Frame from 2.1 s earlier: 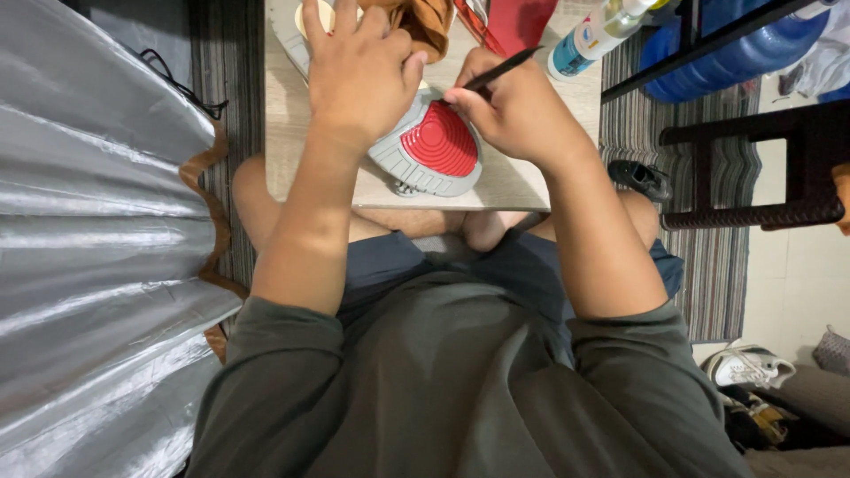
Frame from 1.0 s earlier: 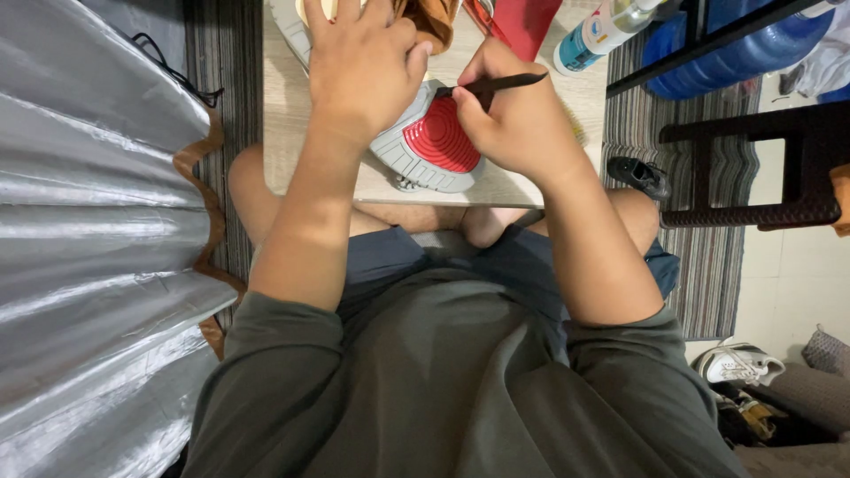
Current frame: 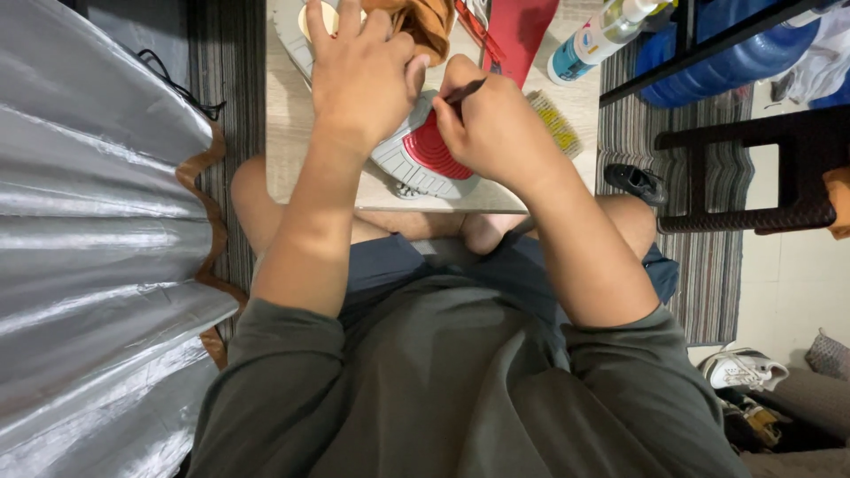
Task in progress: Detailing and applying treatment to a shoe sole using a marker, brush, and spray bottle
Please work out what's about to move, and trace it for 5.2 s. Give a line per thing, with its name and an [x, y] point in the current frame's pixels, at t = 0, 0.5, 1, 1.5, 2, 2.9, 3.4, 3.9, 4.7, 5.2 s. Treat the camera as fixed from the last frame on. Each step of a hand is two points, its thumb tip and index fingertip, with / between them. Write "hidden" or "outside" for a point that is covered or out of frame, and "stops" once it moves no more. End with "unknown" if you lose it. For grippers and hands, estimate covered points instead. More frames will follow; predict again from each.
thin black detailing brush: [458, 96] [492, 76] [452, 105] [440, 92] [462, 96] [533, 83] [509, 79] [465, 79] [468, 57] [441, 79]
left hand: [424, 56]/[404, 55] [424, 57]/[404, 54] [425, 57]/[401, 55] [425, 54]/[402, 52] [422, 55]/[402, 54] [422, 56]/[399, 53] [423, 57]/[403, 53] [420, 55]/[403, 58] [422, 55]/[398, 58] [403, 65]/[399, 62]
right hand: [440, 102]/[451, 95] [448, 93]/[467, 100] [435, 114]/[446, 109] [427, 91]/[433, 74] [453, 93]/[438, 85] [543, 54]/[531, 100] [522, 38]/[495, 95] [438, 51]/[441, 104] [458, 20]/[447, 71] [405, 65]/[431, 110]

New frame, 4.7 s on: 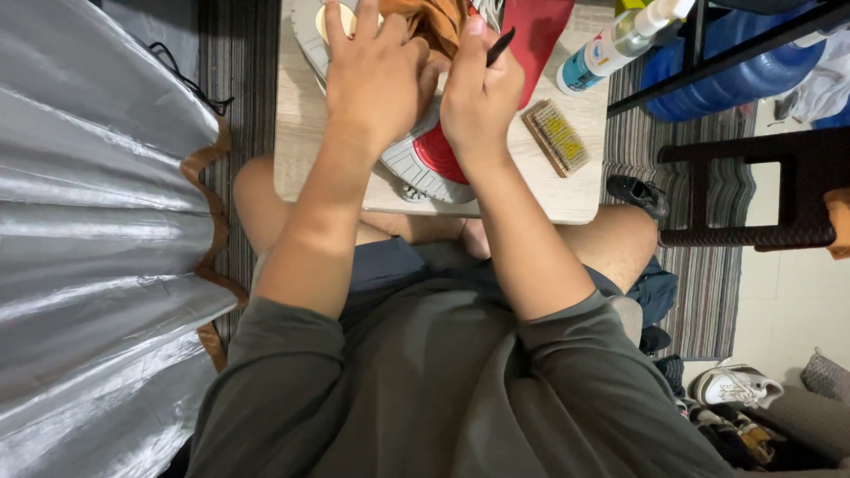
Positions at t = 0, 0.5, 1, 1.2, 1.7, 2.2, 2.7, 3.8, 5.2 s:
thin black detailing brush: [487, 61] [460, 82] [482, 58] [454, 69] [456, 87] [505, 68] [495, 77] [477, 86] [483, 81]
left hand: [439, 58]/[415, 60] [419, 68]/[415, 64] [439, 56]/[413, 61] [416, 66]/[414, 59] [414, 62]/[416, 65] [434, 60]/[419, 55] stops
right hand: [480, 24]/[466, 74] [425, 67]/[448, 112] [472, 28]/[461, 75] [427, 47]/[443, 95] [427, 68]/[454, 104] [489, 40]/[469, 86] [475, 52]/[466, 98] [440, 74]/[455, 119] [451, 64]/[456, 106]

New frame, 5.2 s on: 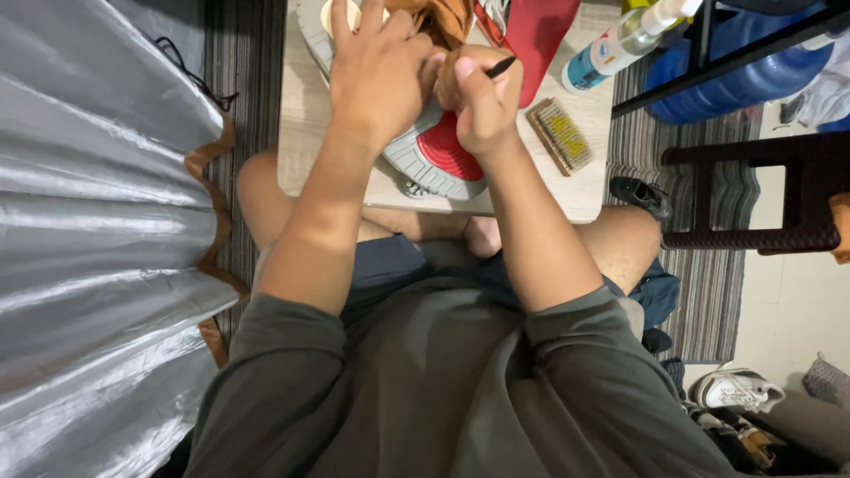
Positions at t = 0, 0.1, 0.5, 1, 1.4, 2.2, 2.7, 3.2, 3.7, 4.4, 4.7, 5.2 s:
thin black detailing brush: [489, 76] [486, 88] [474, 101] [488, 98] [508, 85] [488, 100] [491, 96] [514, 78] [482, 81] [505, 64] [487, 87] [492, 82]
right hand: [457, 58]/[462, 101] [456, 73]/[466, 112] [442, 84]/[451, 125] [459, 89]/[462, 127] [498, 68]/[485, 93] [448, 105]/[459, 117] [450, 101]/[461, 114] [472, 81]/[484, 94] [457, 85]/[475, 90] [470, 76]/[477, 85] [458, 94]/[468, 96] [464, 97]/[462, 96]

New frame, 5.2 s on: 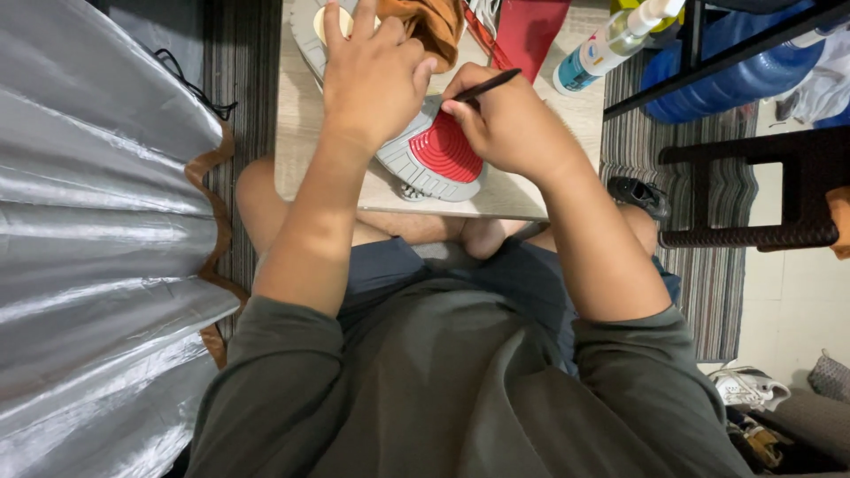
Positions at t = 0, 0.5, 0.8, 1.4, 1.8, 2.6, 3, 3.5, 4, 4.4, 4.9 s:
thin black detailing brush: [478, 89] [471, 95] [458, 108] [474, 109] [481, 102] [446, 120] [440, 121] [481, 92] [474, 98] [477, 87] [467, 96]
left hand: [434, 60]/[414, 57] [433, 61]/[413, 57] [432, 61]/[411, 61] [432, 61]/[411, 58] [424, 54]/[397, 48] [417, 41]/[396, 41] [418, 43]/[396, 37] [409, 43]/[402, 35] stops
right hand: [451, 104]/[449, 102] [445, 105]/[449, 104] [436, 118]/[439, 119] [444, 108]/[443, 114] [445, 104]/[456, 109] [420, 118]/[436, 124] [411, 124]/[426, 127] [444, 101]/[451, 109] [438, 105]/[446, 112] [444, 95]/[451, 99] [433, 106]/[444, 108]

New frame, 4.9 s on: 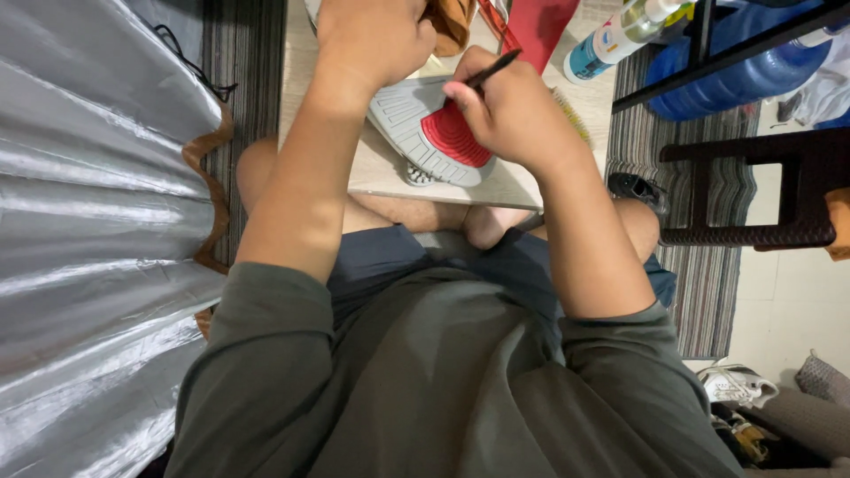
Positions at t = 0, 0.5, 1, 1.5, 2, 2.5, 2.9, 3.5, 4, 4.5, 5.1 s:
thin black detailing brush: [483, 76] [511, 106] [513, 115] [514, 123] [517, 115] [480, 56] [441, 36] [445, 24] [449, 52] [472, 100] [491, 99]
right hand: [448, 85]/[459, 88] [468, 101]/[469, 101] [474, 106]/[471, 110] [476, 113]/[471, 106] [478, 101]/[473, 99] [458, 70]/[462, 68] [427, 62]/[439, 74] [430, 48]/[440, 56] [430, 69]/[439, 72] [442, 100]/[454, 107] [452, 98]/[458, 104]

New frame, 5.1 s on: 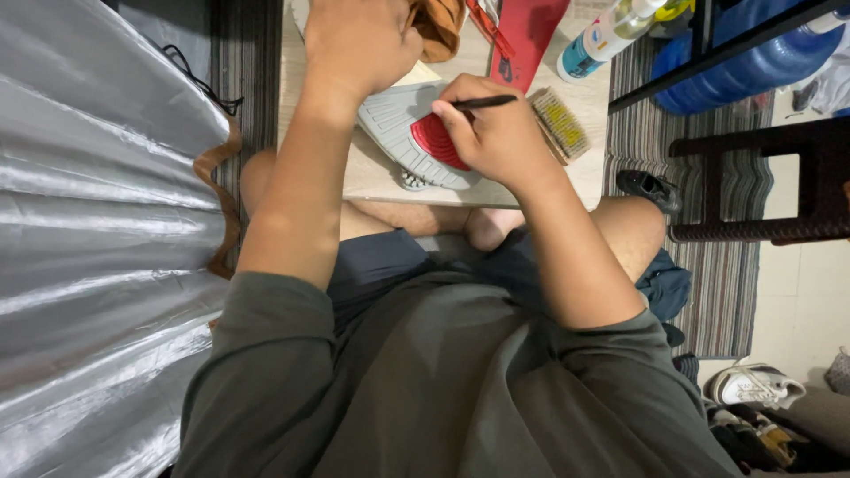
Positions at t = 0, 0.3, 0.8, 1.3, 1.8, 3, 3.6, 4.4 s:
thin black detailing brush: [475, 104] [463, 88] [451, 99] [462, 96] [452, 112] [462, 96] [443, 106] [437, 109]
right hand: [437, 104]/[444, 110] [419, 103]/[430, 108] [420, 105]/[435, 110] [431, 100]/[443, 108] [421, 111]/[437, 119] [428, 101]/[436, 106] [419, 105]/[440, 114] [410, 110]/[432, 122]

